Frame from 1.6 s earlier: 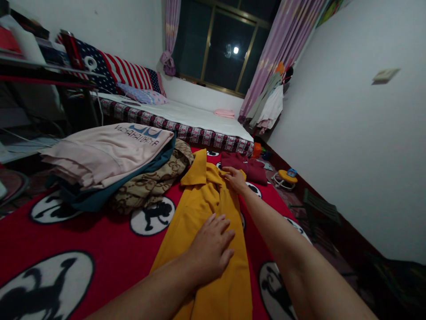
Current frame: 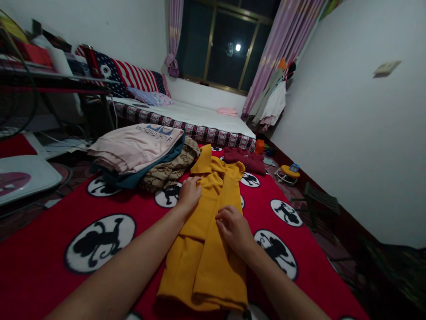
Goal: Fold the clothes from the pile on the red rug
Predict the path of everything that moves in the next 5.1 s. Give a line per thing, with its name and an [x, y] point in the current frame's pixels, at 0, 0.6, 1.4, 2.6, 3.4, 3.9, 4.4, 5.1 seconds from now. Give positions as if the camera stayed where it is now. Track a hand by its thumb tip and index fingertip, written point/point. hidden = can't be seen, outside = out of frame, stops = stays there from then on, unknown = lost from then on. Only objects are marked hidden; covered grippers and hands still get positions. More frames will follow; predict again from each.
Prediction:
left hand: [199, 186]/[202, 179] [196, 184]/[199, 179] [206, 189]/[210, 185] [214, 189]/[216, 185] [209, 160]/[205, 156] [224, 128]/[225, 129] [210, 245]/[214, 249] [214, 183]/[216, 177]
right hand: [219, 218]/[215, 218] [213, 176]/[212, 173] [208, 239]/[209, 231] [215, 198]/[218, 188] [215, 200]/[215, 194] [239, 191]/[237, 188] [238, 192]/[241, 187] [243, 177]/[245, 170]

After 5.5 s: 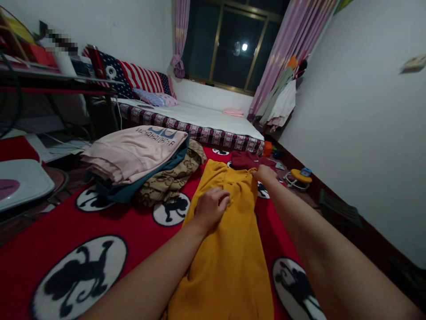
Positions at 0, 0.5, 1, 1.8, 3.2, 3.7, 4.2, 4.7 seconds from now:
yellow hoodie: [225, 231] [225, 229] [220, 245] [220, 249] [225, 250] [226, 251] [225, 246] [225, 247]
left hand: [228, 198]/[231, 197] [212, 191]/[215, 185] [211, 194]/[213, 187] [208, 201]/[217, 194] [196, 309]/[203, 299] outside [225, 251]/[224, 236] [230, 241]/[233, 236]
right hand: [250, 169]/[257, 167] [242, 173]/[240, 165] [241, 258]/[217, 245] [246, 294]/[232, 289] [254, 254]/[251, 243] outside [256, 253]/[257, 240] [249, 247]/[249, 234]

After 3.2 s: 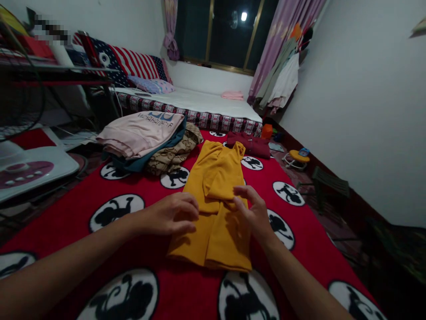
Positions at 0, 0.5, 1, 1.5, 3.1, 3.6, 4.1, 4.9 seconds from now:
yellow hoodie: [214, 196] [216, 198] [217, 199] [217, 199] [220, 189] [217, 186] [219, 190] [218, 186]
left hand: [194, 226]/[199, 223] [180, 252]/[181, 259] [216, 200]/[215, 192] [220, 193]/[222, 191] unknown
right hand: [236, 198]/[234, 192] [246, 262]/[243, 268] [240, 202]/[242, 195] [235, 198]/[236, 192] [248, 187]/[241, 191] [238, 201]/[238, 192] [239, 174]/[241, 168] [228, 166]/[233, 159]

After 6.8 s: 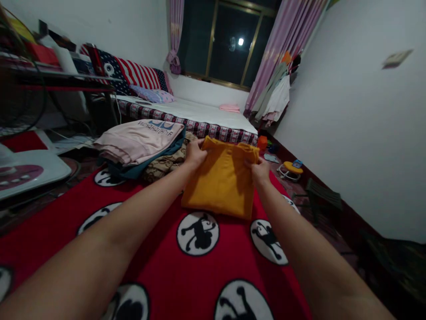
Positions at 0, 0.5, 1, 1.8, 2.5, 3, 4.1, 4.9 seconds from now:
yellow hoodie: [222, 178] [225, 195] [225, 193] [226, 192] [224, 193] [225, 193] [230, 215] [232, 204]
left hand: [210, 152]/[210, 143] [194, 200]/[205, 200] [213, 214]/[212, 209] [211, 217]/[225, 208] [190, 202]/[203, 194] [199, 201]/[207, 200] [215, 189]/[218, 176] [218, 198]/[213, 185]
right hand: [243, 161]/[246, 157] [259, 210]/[253, 200] [244, 214]/[242, 210] [245, 219]/[237, 213] [248, 224]/[239, 214] [249, 219]/[240, 212] [254, 212]/[261, 197] [227, 200]/[228, 188]

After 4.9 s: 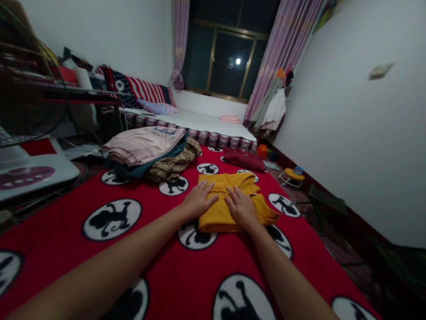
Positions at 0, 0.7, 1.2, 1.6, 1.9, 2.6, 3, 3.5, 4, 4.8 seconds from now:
yellow hoodie: [232, 203] [231, 202] [231, 202] [231, 203] [231, 203] [227, 199] [228, 195] [232, 191] [223, 190] [252, 190]
left hand: [217, 196]/[213, 184] [215, 195]/[213, 185] [215, 195]/[214, 185] [215, 195]/[214, 185] [215, 195]/[214, 186] [215, 193]/[209, 182] [213, 190]/[208, 179] [212, 189]/[208, 180] [204, 181]/[206, 179] [209, 187]/[210, 182]
right hand: [226, 198]/[227, 188] [228, 198]/[227, 190] [228, 198]/[228, 190] [228, 198]/[228, 190] [228, 199]/[228, 191] [246, 196]/[258, 194] [251, 192]/[250, 187] [255, 182]/[254, 175] [237, 193]/[242, 187] [260, 189]/[260, 189]

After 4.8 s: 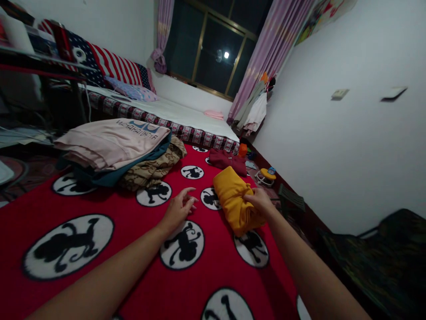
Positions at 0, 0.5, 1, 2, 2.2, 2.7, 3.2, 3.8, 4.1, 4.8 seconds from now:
yellow hoodie: [238, 201] [237, 198] [236, 195] [233, 160] stops
left hand: [196, 198]/[196, 191] [199, 197]/[202, 189] [202, 193]/[205, 186] [203, 200]/[209, 200] [203, 200]/[209, 200] [203, 201]/[209, 201] [203, 200]/[210, 201] [201, 197]/[207, 199] [202, 197]/[208, 196] [131, 142]/[125, 135]

